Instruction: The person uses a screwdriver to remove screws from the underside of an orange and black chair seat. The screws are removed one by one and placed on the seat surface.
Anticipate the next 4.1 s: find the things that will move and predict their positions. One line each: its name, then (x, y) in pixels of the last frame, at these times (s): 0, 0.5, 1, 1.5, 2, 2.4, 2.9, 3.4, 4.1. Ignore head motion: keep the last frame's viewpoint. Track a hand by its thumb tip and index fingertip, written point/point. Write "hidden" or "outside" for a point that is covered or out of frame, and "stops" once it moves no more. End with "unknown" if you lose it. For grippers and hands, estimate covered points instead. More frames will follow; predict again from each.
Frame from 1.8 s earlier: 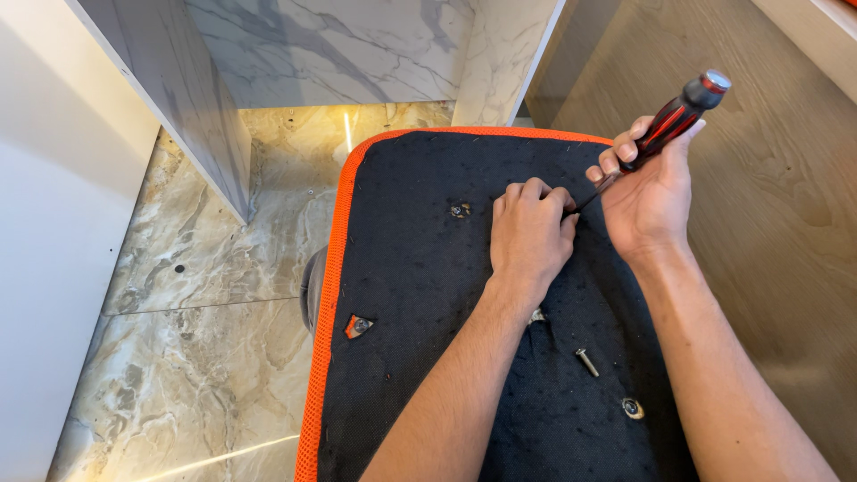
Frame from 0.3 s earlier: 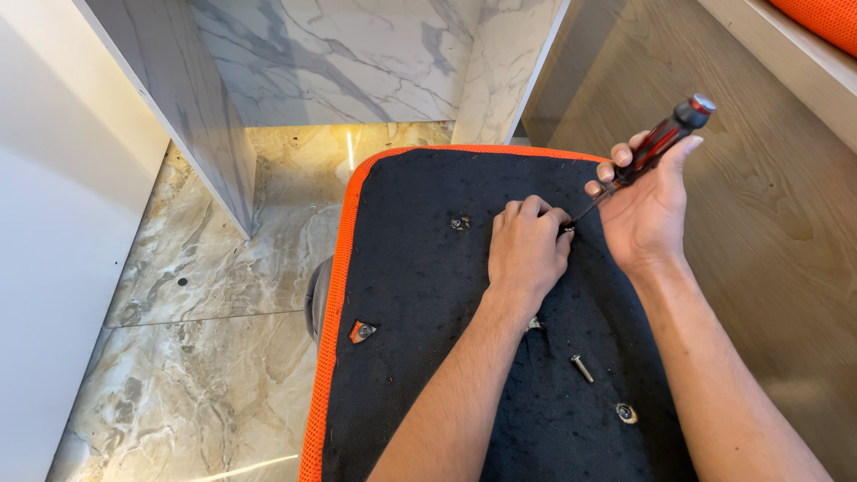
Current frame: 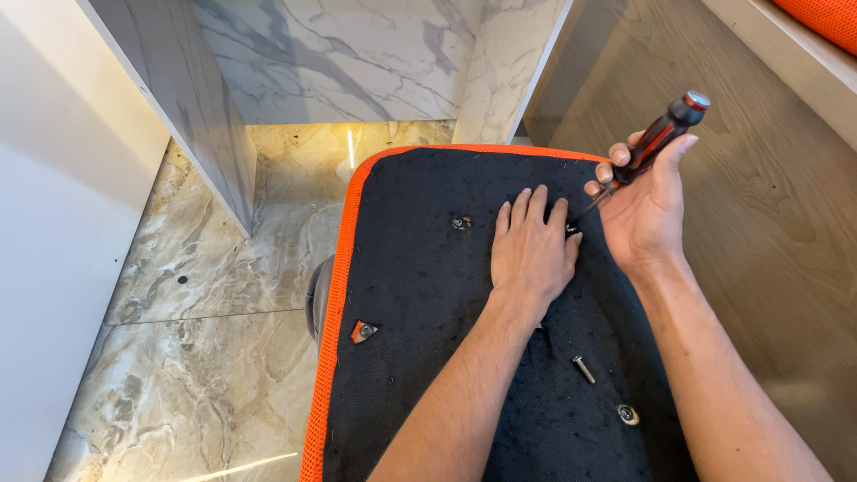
right hand: (699, 140)/(635, 144) (693, 133)/(626, 141) (683, 133)/(624, 145) (684, 128)/(614, 146) (675, 140)/(629, 150) (685, 140)/(621, 150) (695, 139)/(616, 145) (691, 140)/(625, 147) (693, 136)/(625, 145)

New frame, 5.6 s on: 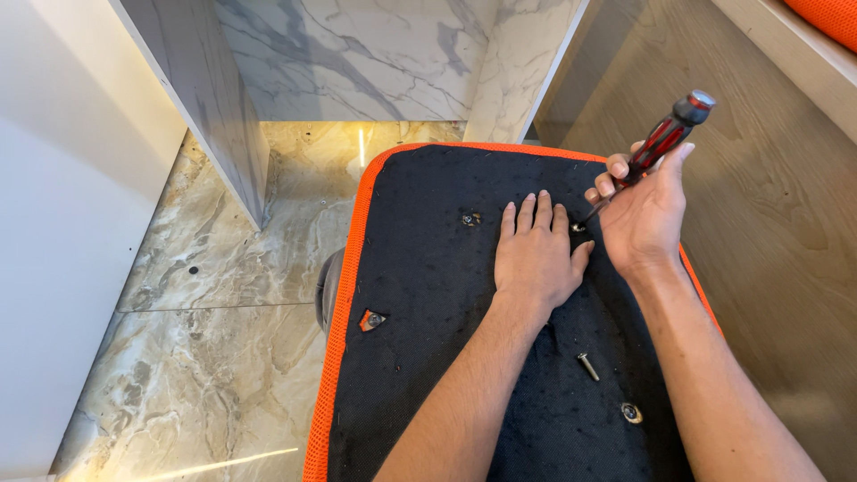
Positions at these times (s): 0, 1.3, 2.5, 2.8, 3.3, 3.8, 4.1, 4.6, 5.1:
red and black screwdriver: (648, 153) (655, 160) (658, 212) (659, 216) (657, 217) (658, 215) (652, 211) (605, 143) (558, 124)
silver screw: (577, 228) (578, 226) hidden hidden (587, 245) (581, 245) (565, 240) stops
left hand: (590, 246)/(556, 204) (588, 244)/(575, 213) (584, 238)/(573, 208) (601, 205)/(595, 190) (585, 252)/(585, 247) (581, 256)/(580, 244) (570, 259)/(573, 229) (469, 275)/(451, 234) (479, 250)/(470, 216)
right hand: (695, 149)/(638, 155) (712, 151)/(641, 155) (691, 183)/(655, 196) (698, 184)/(659, 197) (704, 186)/(660, 197) (705, 185)/(659, 196) (679, 189)/(650, 191) (617, 129)/(601, 115) (577, 107)/(554, 85)

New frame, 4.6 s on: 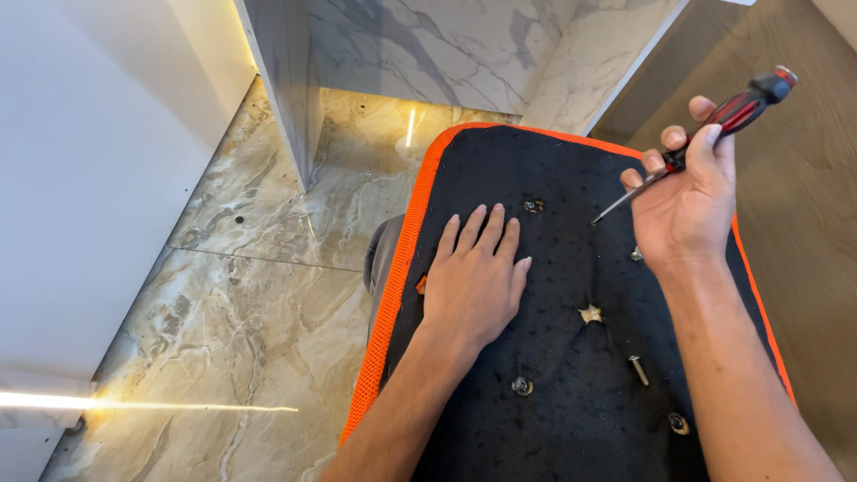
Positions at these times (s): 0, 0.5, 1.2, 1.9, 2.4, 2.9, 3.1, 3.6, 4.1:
red and black screwdriver: (699, 141) (656, 113) (607, 113) (599, 127) (594, 131) (595, 137) (599, 133) (602, 126) (599, 121)
left hand: (526, 264)/(511, 219) (539, 239)/(532, 203) (538, 208)/(528, 196) stops
right hand: (718, 126)/(701, 109) (686, 96)/(658, 69) (654, 92)/(595, 77) (652, 88)/(601, 84) (665, 86)/(593, 108) (659, 100)/(592, 114) (673, 94)/(595, 118) (685, 88)/(599, 104) (681, 79)/(597, 97)

